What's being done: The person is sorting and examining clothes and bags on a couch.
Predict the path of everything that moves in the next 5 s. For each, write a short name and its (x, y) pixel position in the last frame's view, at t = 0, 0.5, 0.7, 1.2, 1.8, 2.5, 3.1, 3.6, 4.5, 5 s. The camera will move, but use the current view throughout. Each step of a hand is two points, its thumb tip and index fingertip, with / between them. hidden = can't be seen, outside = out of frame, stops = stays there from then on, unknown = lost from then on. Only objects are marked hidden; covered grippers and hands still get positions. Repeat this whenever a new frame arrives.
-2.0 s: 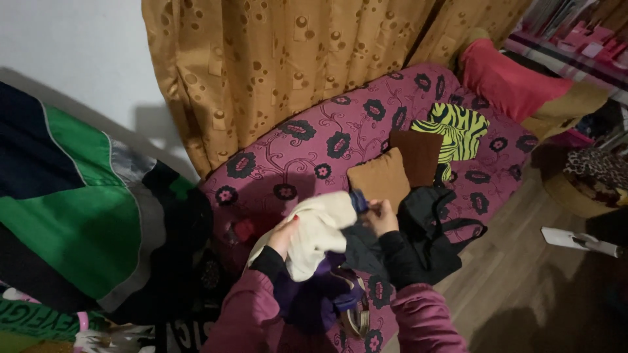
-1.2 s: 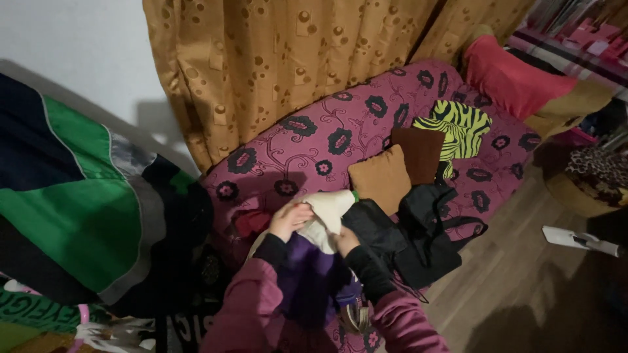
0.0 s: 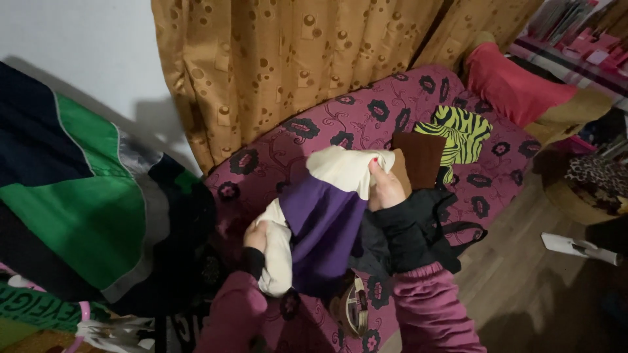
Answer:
purple and cream hooded jacket: (322, 218) (314, 240) (311, 241) (310, 242) (321, 217) (316, 225) (310, 236) (299, 237) (312, 240) (311, 249)
left hand: (266, 215)/(269, 210) (265, 198)/(274, 198) (267, 198)/(275, 195) (273, 195)/(286, 193) (301, 235)/(292, 213) (283, 197)/(293, 194) (290, 189)/(304, 192) (261, 193)/(255, 197) (307, 216)/(302, 215) (292, 213)/(296, 217)
right hand: (375, 162)/(363, 160) (352, 194)/(348, 197) (345, 204)/(341, 197) (326, 218)/(322, 205) (338, 152)/(334, 148) (360, 156)/(357, 149) (315, 245)/(322, 222) (337, 203)/(330, 202) (327, 202)/(327, 201) (317, 231)/(321, 224)

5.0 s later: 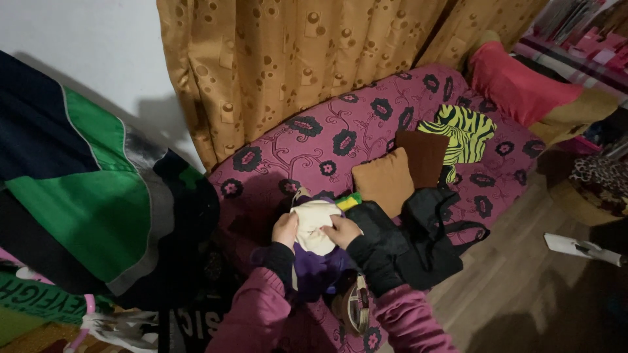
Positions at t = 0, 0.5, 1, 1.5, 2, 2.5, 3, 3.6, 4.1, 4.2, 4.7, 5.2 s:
purple and cream hooded jacket: (314, 247) (310, 251) (311, 259) (313, 257) (314, 259) (312, 260) (316, 261) (315, 256) stops
left hand: (295, 211)/(299, 215) (296, 212)/(292, 223) (319, 224)/(309, 218) (307, 216)/(302, 221) (303, 213)/(304, 217) (301, 212)/(296, 219) (319, 229)/(319, 218) (304, 211)/(301, 212) (312, 214)/(311, 214) (313, 213)/(312, 212) (329, 220)/(314, 216) (329, 233)/(322, 232)
right hand: (320, 229)/(324, 222) (326, 209)/(317, 207) (330, 209)/(325, 209) (333, 208)/(339, 205) (329, 225)/(333, 216) (330, 216)/(322, 215) (334, 208)/(328, 210) (329, 212)/(337, 204) (331, 213)/(333, 215) (334, 211)/(335, 215) (338, 203)/(337, 207) (354, 200)/(344, 202)

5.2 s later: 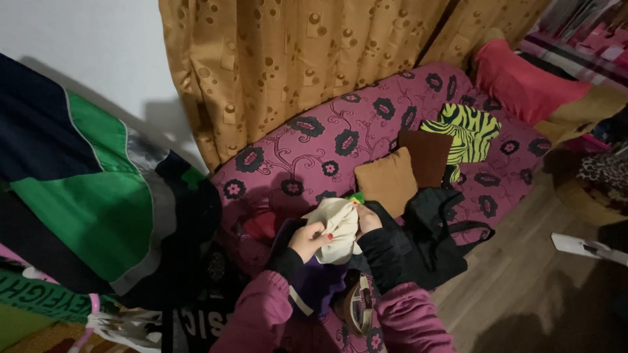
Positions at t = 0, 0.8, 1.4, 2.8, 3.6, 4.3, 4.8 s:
left hand: (331, 235)/(324, 234) (318, 213)/(323, 213) (312, 210)/(316, 212) (322, 229)/(315, 230) (327, 225)/(329, 214) (316, 214)/(316, 210) (311, 213)/(313, 211)
right hand: (356, 202)/(347, 204) (342, 209)/(343, 213) (330, 217)/(330, 213) (354, 197)/(353, 204) (339, 208)/(337, 212) (328, 221)/(333, 212) (330, 225)/(331, 211)

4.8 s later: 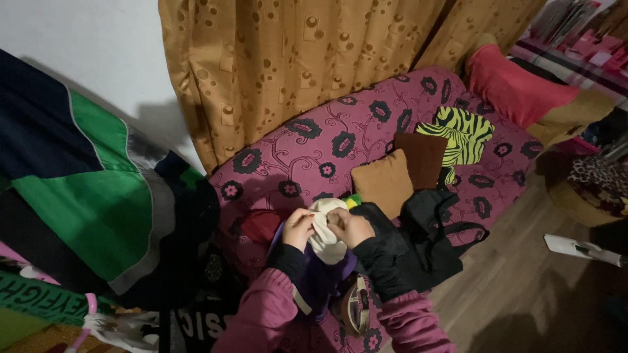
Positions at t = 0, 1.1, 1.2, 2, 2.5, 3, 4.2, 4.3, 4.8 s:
left hand: (311, 215)/(313, 214) (320, 220)/(310, 205) (323, 223)/(313, 206) (317, 219)/(322, 216) (316, 215)/(321, 215) (309, 217)/(310, 216) (330, 230)/(320, 220) (325, 233)/(317, 223) (317, 222)/(310, 218)
right hand: (330, 227)/(331, 214) (337, 219)/(336, 218) (335, 221)/(334, 220) (343, 227)/(344, 210) (336, 228)/(335, 217) (335, 228)/(331, 219) (335, 222)/(340, 218) (332, 224)/(338, 220) (338, 225)/(339, 205)

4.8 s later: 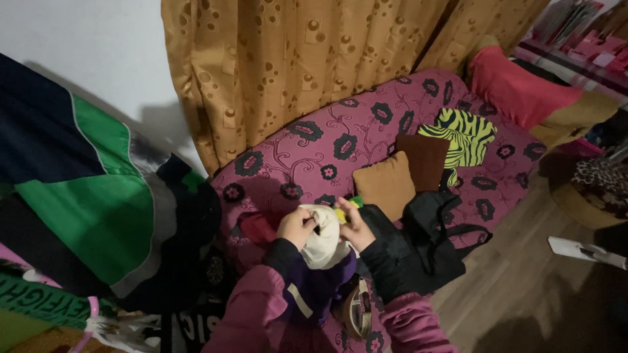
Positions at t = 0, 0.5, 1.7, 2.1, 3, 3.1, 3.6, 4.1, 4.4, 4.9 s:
purple and cream hooded jacket: (318, 267) (320, 264) (319, 261) (321, 262) (315, 259) (314, 258) (305, 269) (306, 275) (308, 276) (312, 274)
left hand: (316, 220)/(309, 217) (317, 204)/(317, 209) (306, 204)/(307, 205) (321, 211)/(313, 208) (280, 183)/(280, 181) (273, 187)/(266, 183) (290, 239)/(274, 227) (298, 271)/(284, 255) (305, 279)/(289, 261) (304, 282)/(291, 273)
right hand: (337, 223)/(337, 204) (346, 228)/(345, 225) (339, 210)/(333, 211) (335, 212)/(332, 214) (340, 224)/(338, 226) (341, 224)/(338, 223) (313, 288)/(308, 280) (334, 287)/(344, 263) (325, 302)/(330, 279) (311, 308)/(304, 300)

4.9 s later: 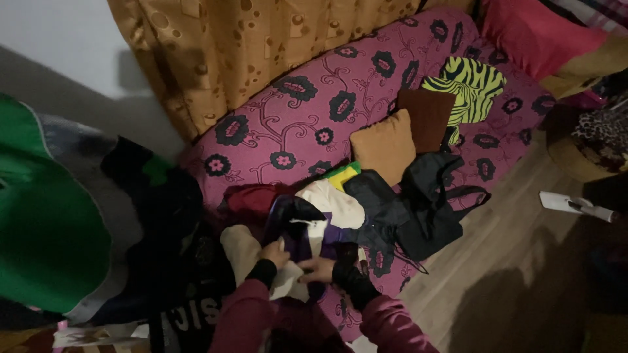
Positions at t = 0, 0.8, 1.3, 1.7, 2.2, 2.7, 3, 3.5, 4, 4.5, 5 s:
purple and cream hooded jacket: (302, 241) (302, 241) (310, 216) (322, 201) (331, 205) (359, 217) (359, 201) (353, 177) (376, 157) (357, 225) (344, 232)
left hand: (294, 249)/(281, 239) (301, 258)/(288, 254) (297, 211)/(289, 191) (278, 177)/(281, 171) (302, 167)/(283, 147) (382, 180)/(379, 171) (364, 168)/(372, 154) (301, 155)/(301, 143) (279, 130)/(278, 118) (340, 214)/(332, 198) (340, 191)/(333, 177)
right hand: (301, 276)/(294, 268) (318, 220)/(316, 218) (332, 182)/(322, 163) (388, 157)/(383, 140) (385, 168)/(385, 159) (389, 186)/(392, 171) (383, 205)/(380, 168) (439, 109)/(425, 107) (494, 85)/(486, 80) (344, 208)/(340, 205) (346, 241)/(350, 224)

